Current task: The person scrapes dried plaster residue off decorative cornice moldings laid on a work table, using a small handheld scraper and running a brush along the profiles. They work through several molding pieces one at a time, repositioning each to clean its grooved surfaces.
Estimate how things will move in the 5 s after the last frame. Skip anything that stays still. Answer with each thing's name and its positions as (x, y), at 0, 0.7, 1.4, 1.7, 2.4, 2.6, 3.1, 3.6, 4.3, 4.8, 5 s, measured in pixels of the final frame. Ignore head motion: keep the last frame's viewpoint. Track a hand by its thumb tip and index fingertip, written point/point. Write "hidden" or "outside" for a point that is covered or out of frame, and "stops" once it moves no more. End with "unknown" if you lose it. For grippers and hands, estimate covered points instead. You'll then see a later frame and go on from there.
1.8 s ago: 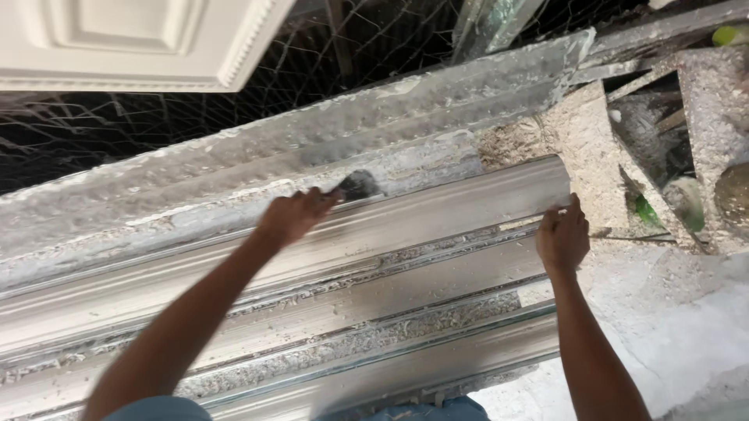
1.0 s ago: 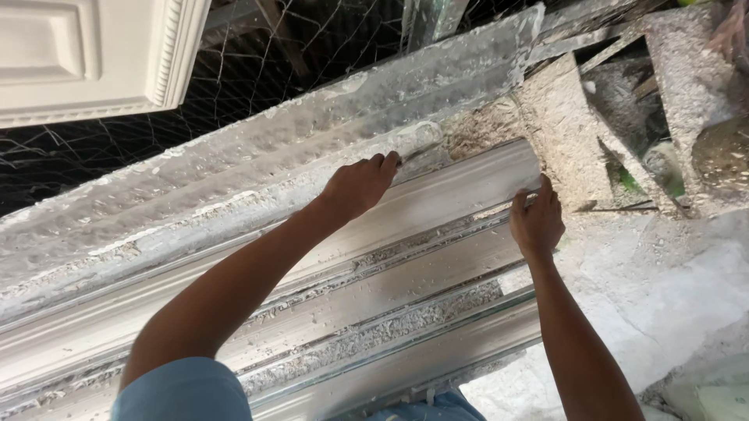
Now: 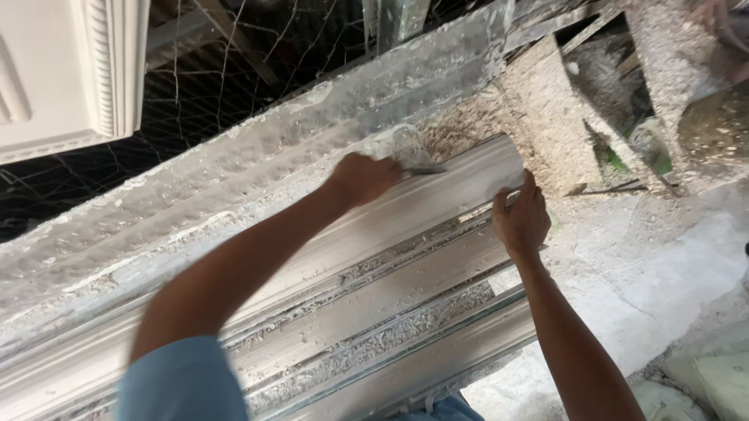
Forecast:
small metal scraper: (411, 171) (468, 144) (230, 357) (233, 368) outside outside outside outside outside outside outside
left hand: (388, 181)/(394, 170) (456, 151)/(456, 148) (240, 379)/(232, 371) (246, 389)/(238, 380) outside outside outside outside outside outside outside
right hand: (504, 191)/(529, 170) (504, 187)/(528, 166) (489, 130)/(504, 135) (476, 130)/(496, 98) outside outside outside outside outside outside outside

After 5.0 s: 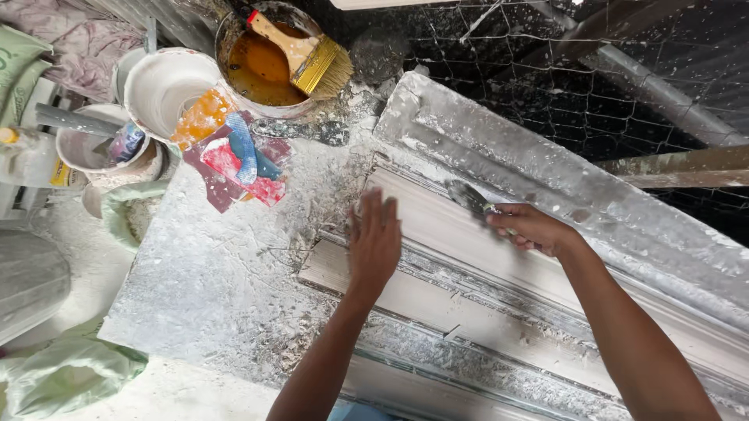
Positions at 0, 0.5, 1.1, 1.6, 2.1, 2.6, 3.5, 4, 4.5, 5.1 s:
small metal scraper: (480, 207) (479, 202) (482, 202) (394, 196) (388, 181) (443, 207) (407, 176) (426, 179) (470, 205) (527, 243)
left hand: (401, 222)/(393, 197) (383, 225)/(378, 206) (385, 221)/(378, 202) (396, 229)/(395, 215) (367, 200)/(370, 181) (426, 214)/(418, 205) (404, 182)/(398, 167) (416, 182)/(416, 170) (460, 204)/(460, 195) (516, 242)/(515, 237)
right hand: (478, 216)/(475, 214) (483, 210)/(479, 215) (486, 210)/(486, 217) (411, 211)/(400, 204) (549, 308)/(555, 292) (558, 333)/(572, 315) stops

